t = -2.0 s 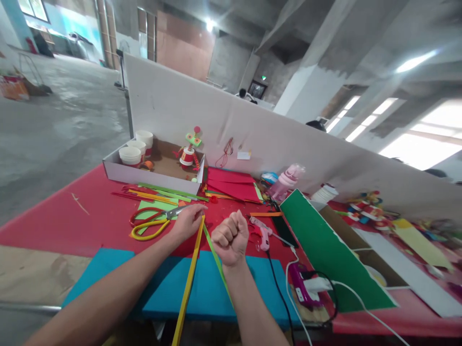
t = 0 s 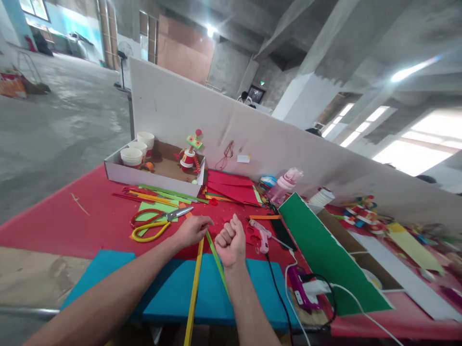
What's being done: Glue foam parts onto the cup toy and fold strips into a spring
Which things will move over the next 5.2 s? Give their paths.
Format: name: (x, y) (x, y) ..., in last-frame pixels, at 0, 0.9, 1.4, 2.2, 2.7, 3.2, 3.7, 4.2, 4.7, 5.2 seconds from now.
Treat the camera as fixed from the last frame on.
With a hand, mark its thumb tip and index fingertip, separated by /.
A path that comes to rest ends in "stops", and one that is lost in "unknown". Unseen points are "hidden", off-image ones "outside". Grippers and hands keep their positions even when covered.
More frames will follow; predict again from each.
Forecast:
left hand: (211, 229)/(214, 228) (153, 179)/(154, 200) (149, 178)/(150, 199) (173, 185)/(164, 203) (177, 187)/(168, 203) (180, 190)/(170, 203) (181, 191)/(171, 204) (186, 193)/(176, 205) (223, 245)/(209, 238) (218, 232)/(204, 227)
right hand: (236, 212)/(235, 233) (222, 213)/(224, 234) (219, 208)/(221, 228) (235, 216)/(238, 234) (245, 226)/(241, 235) (245, 221)/(238, 234) (241, 228)/(239, 246) (251, 232)/(249, 253) (229, 219)/(229, 242) (219, 213)/(221, 231)

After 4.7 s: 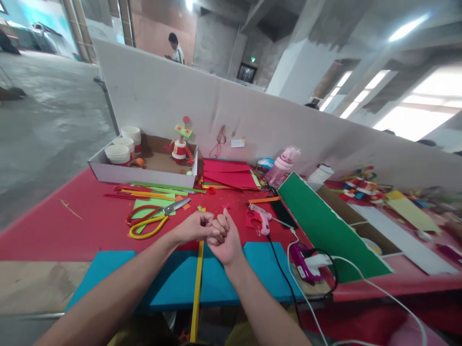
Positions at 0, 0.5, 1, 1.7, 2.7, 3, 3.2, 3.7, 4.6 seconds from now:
left hand: (220, 233)/(206, 228) (215, 221)/(201, 218) (214, 215)/(213, 213) (210, 205)/(211, 207) (189, 190)/(216, 205) (192, 193)/(213, 194) (204, 203)/(204, 181) (197, 205)/(203, 182) (176, 182)/(187, 196)
right hand: (225, 207)/(227, 229) (215, 202)/(219, 219) (222, 203)/(225, 218) (231, 199)/(224, 215) (185, 246)/(180, 213) (188, 243)/(187, 209) (203, 225)/(206, 196) (209, 215)/(206, 190) (206, 218)/(202, 196)

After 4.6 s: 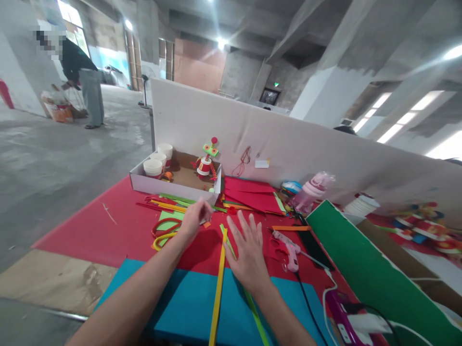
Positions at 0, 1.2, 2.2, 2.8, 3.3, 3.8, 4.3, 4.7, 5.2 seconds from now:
long yellow paper strip: (219, 282) (219, 282) (219, 282) (219, 282) (219, 282) (225, 281) (224, 273) (206, 267) (215, 270)
long green paper strip: (253, 307) (253, 307) (253, 307) (253, 307) (253, 307) (253, 307) (271, 289) (275, 284) (275, 298)
left hand: (205, 200)/(213, 216) (225, 228)/(221, 204) unknown
right hand: (230, 242)/(229, 218) (200, 282)/(202, 252) (271, 232)/(271, 257) (266, 231)/(265, 254) (254, 221)/(243, 225) (247, 225)/(241, 219) (230, 231)/(233, 231) (235, 231)/(236, 235) (226, 239)/(230, 240)

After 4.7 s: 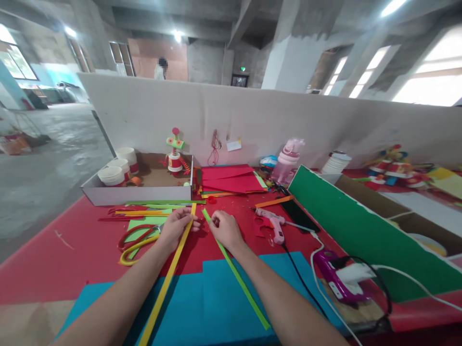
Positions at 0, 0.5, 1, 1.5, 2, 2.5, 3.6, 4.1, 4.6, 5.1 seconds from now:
long yellow paper strip: (173, 268) (181, 270) (184, 276) (192, 292) (227, 312) (240, 316) (242, 320) (193, 296) (180, 272) (177, 275)
long green paper strip: (232, 267) (229, 282) (237, 279) (227, 278) (277, 290) (274, 298) (282, 289) (261, 277) (238, 275) (243, 272)
left hand: (196, 216)/(193, 211) (201, 213)/(194, 222) (204, 220)/(198, 224) (208, 231)/(207, 237) (229, 222)/(228, 220) (251, 230)/(250, 235) (197, 213)/(210, 212) (200, 217)/(207, 216) (211, 223)/(206, 227) (208, 218)/(203, 224)
right hand: (213, 221)/(214, 224) (202, 231)/(205, 232) (204, 221)/(207, 221) (200, 223)/(202, 217) (228, 233)/(225, 233) (219, 273)/(220, 270) (241, 231)/(236, 232) (218, 226)/(220, 230) (214, 210)/(212, 217) (208, 217)/(209, 223)

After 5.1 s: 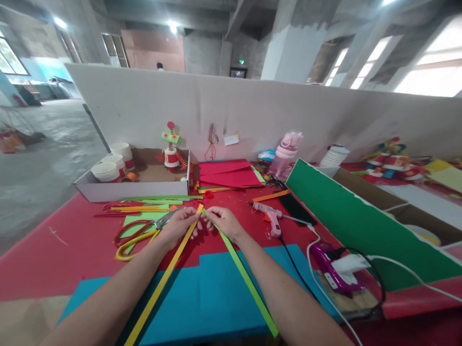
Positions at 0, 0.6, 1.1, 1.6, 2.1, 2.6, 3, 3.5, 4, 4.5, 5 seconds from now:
long yellow paper strip: (170, 268) (168, 273) (175, 268) (172, 272) (170, 272) (172, 274) (199, 278) stops
long green paper strip: (239, 264) (242, 268) (231, 282) (231, 282) (232, 272) (234, 273) (223, 285) (194, 296) (167, 284) (154, 288) (155, 288)
pink hot glue gun: (271, 215) (271, 215) (271, 215) (271, 215) (271, 215) (271, 215) (271, 215) (271, 215) (271, 215) (268, 211) (248, 206)
left hand: (204, 213)/(200, 218) (205, 214)/(203, 218) (197, 208)/(194, 212) (197, 209)/(194, 213) (195, 208)/(194, 213) (199, 210)/(198, 215) (198, 220)/(203, 213) (193, 211)/(189, 211) (195, 216)/(192, 213) (200, 222)/(197, 221) (203, 221)/(200, 224)
right hand: (204, 212)/(205, 218) (203, 213)/(208, 219) (277, 208)/(281, 211) (247, 217)/(250, 224) (215, 226)/(220, 231) (214, 224)/(219, 222) (201, 227)/(202, 228) (193, 246)/(170, 277) (204, 259)/(203, 260) (271, 221)/(272, 216) (247, 212)/(247, 216)

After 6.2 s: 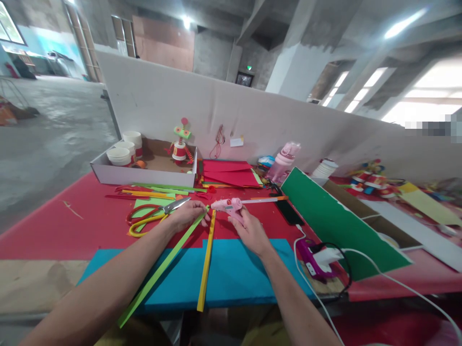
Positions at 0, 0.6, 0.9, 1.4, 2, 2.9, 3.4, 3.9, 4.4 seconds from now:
pink hot glue gun: (232, 207) (231, 205) (231, 205) (232, 206) (237, 204) (266, 201) (264, 206) (262, 209) (260, 209)
right hand: (230, 217)/(230, 205) (230, 216)/(231, 206) (230, 216)/(231, 206) (231, 216)/(230, 206) (236, 212)/(233, 208) (259, 204)/(259, 209) (261, 210)/(264, 214) (264, 230)/(260, 225) (263, 227)/(258, 227)

